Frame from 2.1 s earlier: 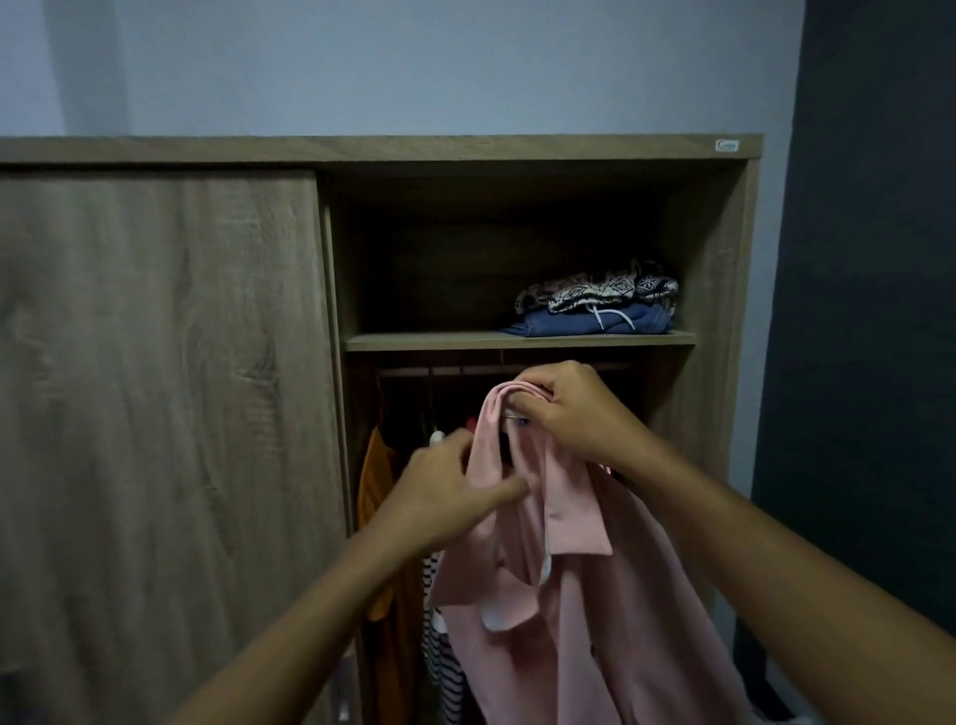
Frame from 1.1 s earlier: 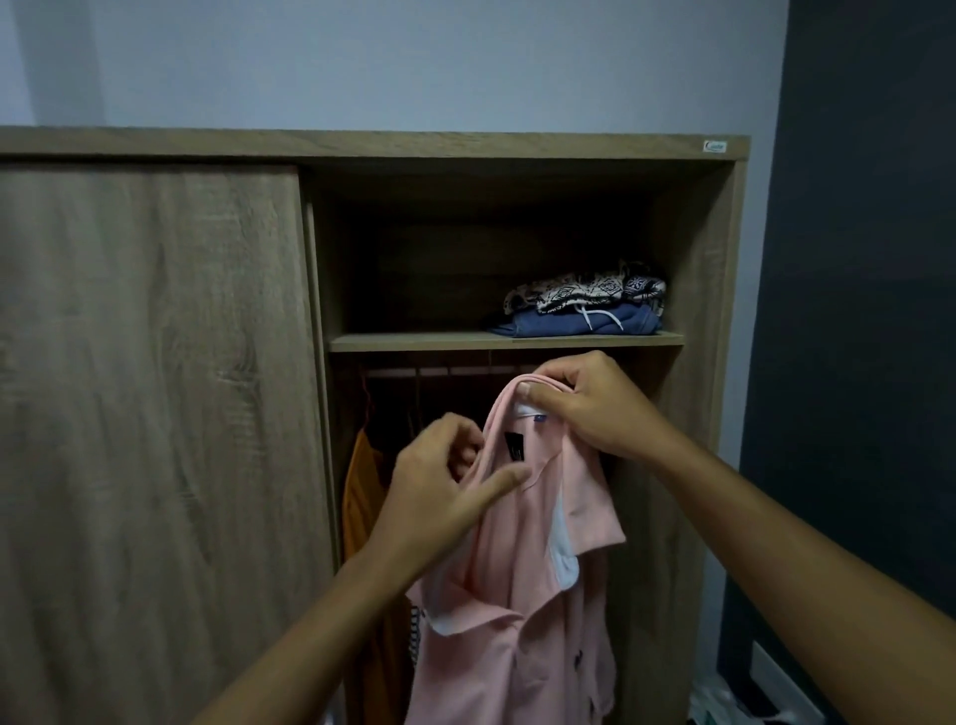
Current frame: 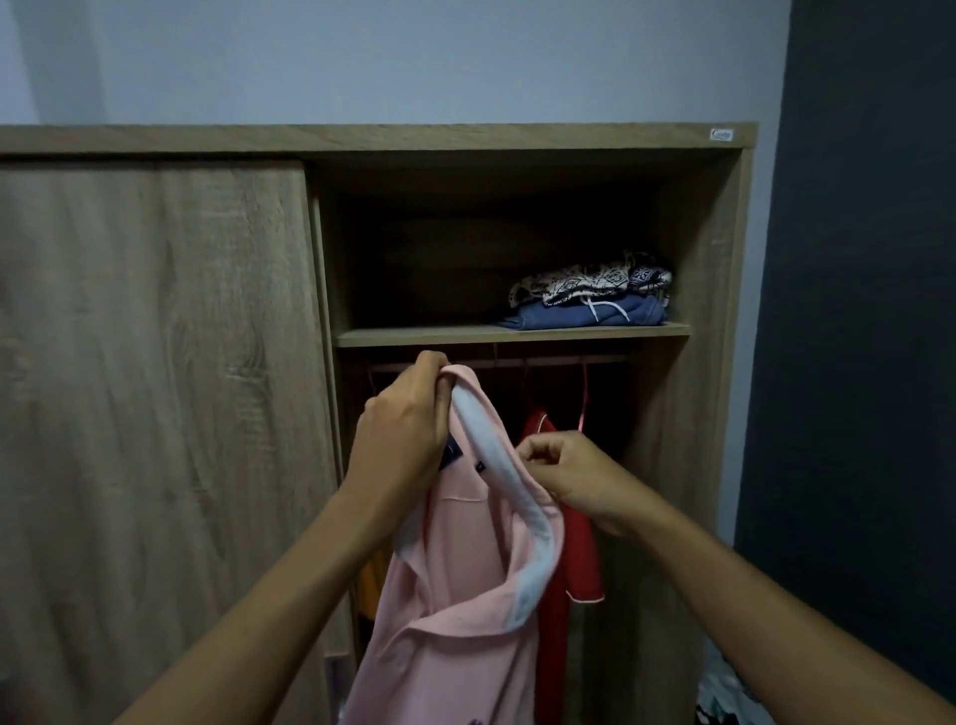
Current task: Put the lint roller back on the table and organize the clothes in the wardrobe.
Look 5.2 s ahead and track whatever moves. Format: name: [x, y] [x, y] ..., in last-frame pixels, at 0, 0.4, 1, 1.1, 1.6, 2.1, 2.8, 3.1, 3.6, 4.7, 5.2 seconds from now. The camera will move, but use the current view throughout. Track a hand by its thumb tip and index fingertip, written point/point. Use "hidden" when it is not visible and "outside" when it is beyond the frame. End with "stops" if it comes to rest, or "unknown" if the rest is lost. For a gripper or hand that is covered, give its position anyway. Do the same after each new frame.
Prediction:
pink polo shirt: [463, 590] [477, 584] [491, 584] [499, 583] [528, 542] [550, 507] [542, 543] [536, 573] [529, 615] [553, 580] [537, 597]
pink plastic hanger: [583, 411] [583, 411] [583, 411] [583, 411] [605, 408] [603, 408] [624, 425] [650, 492] [658, 401] [563, 441] [552, 439]
left hand: [449, 378]/[448, 371] [441, 399]/[412, 395] [441, 415]/[427, 432] [450, 419]/[441, 433] [504, 405]/[504, 423] [517, 396]/[514, 411] [520, 414]/[516, 430] [521, 416]/[515, 436] [507, 396]/[499, 424] [453, 359]/[440, 392] [516, 404]/[496, 425]
right hand: [510, 465]/[514, 478] [530, 445]/[528, 444] [569, 430]/[546, 425] [568, 439]/[555, 438] [600, 426]/[604, 438] [581, 423]/[586, 429] [601, 461]/[607, 458] [630, 515]/[646, 500] [711, 371]/[652, 389] [616, 336]/[604, 361] [555, 359]/[553, 379]

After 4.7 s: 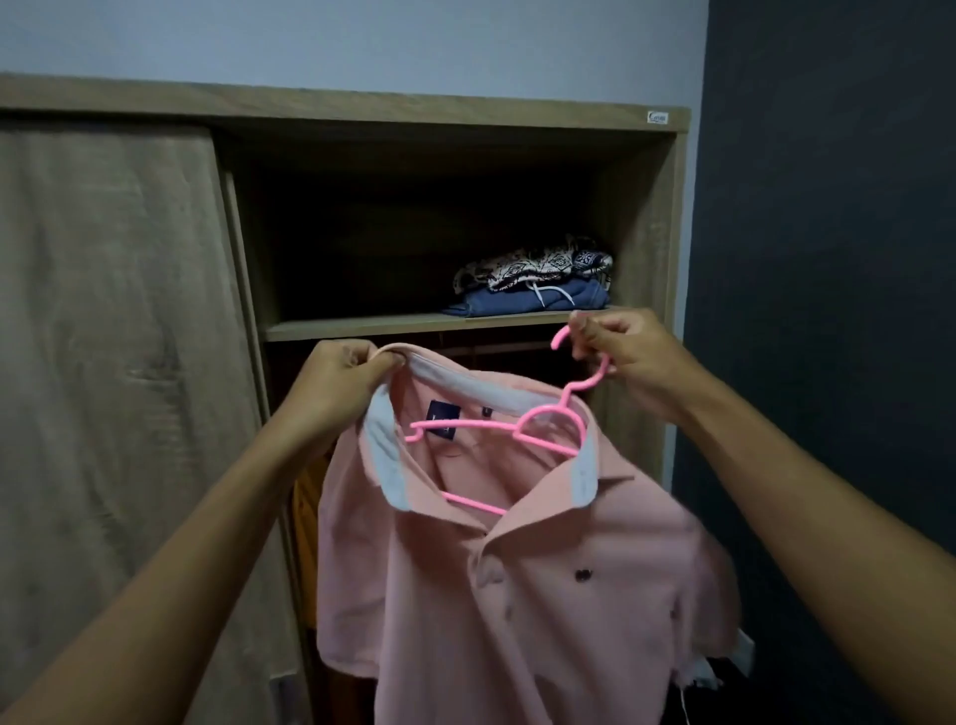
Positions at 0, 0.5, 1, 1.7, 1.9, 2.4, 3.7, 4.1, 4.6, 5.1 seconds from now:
pink polo shirt: [515, 576] [498, 595] [500, 612] [486, 614] [499, 618] [647, 660] [612, 540] [563, 505] [567, 506] [586, 543]
pink plastic hanger: [535, 438] [507, 447] [505, 450] [480, 439] [485, 442] [580, 495] [573, 402] [553, 361] [546, 371] [546, 370]
red polo shirt with white trim: [544, 482] [544, 482] [544, 482] [544, 482] [544, 482] [544, 482] [517, 498] [511, 514] [521, 509] [519, 505]
left hand: [399, 349]/[385, 386] [468, 394]/[448, 418] [469, 406]/[427, 441] [443, 411]/[431, 462] [444, 409]/[444, 460] [498, 440]/[487, 462] [513, 433]/[495, 412] [498, 426]/[477, 423] [499, 424]/[480, 422] [458, 430]/[429, 407]
right hand: [570, 320]/[557, 345] [507, 345]/[506, 366] [489, 341]/[495, 370] [544, 432]/[543, 439] [557, 445]/[576, 460] [633, 481]/[680, 496] [586, 418]/[585, 440] [557, 389]/[554, 403] [556, 402]/[552, 416] [493, 419]/[491, 415]

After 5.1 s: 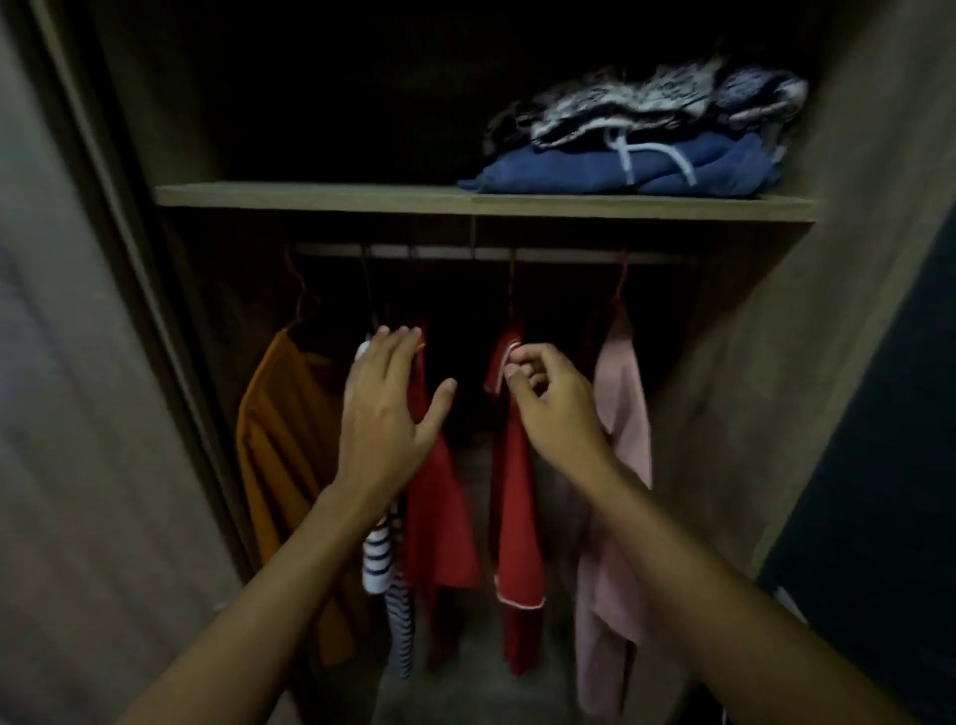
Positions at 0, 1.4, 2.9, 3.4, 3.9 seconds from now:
red polo shirt with white trim: [517, 516] [394, 459] hidden hidden hidden
wooden sliding wardrobe door: [82, 448] outside [453, 475] [499, 478] [511, 476]
left hand: [447, 380]/[412, 335] [143, 426]/[102, 385] [587, 475]/[539, 417] [638, 481]/[595, 422] [653, 486]/[612, 425]
right hand: [512, 370]/[511, 361] [234, 614]/[236, 639] [606, 652]/[615, 684] [652, 660]/[668, 706] [666, 658]/[683, 705]

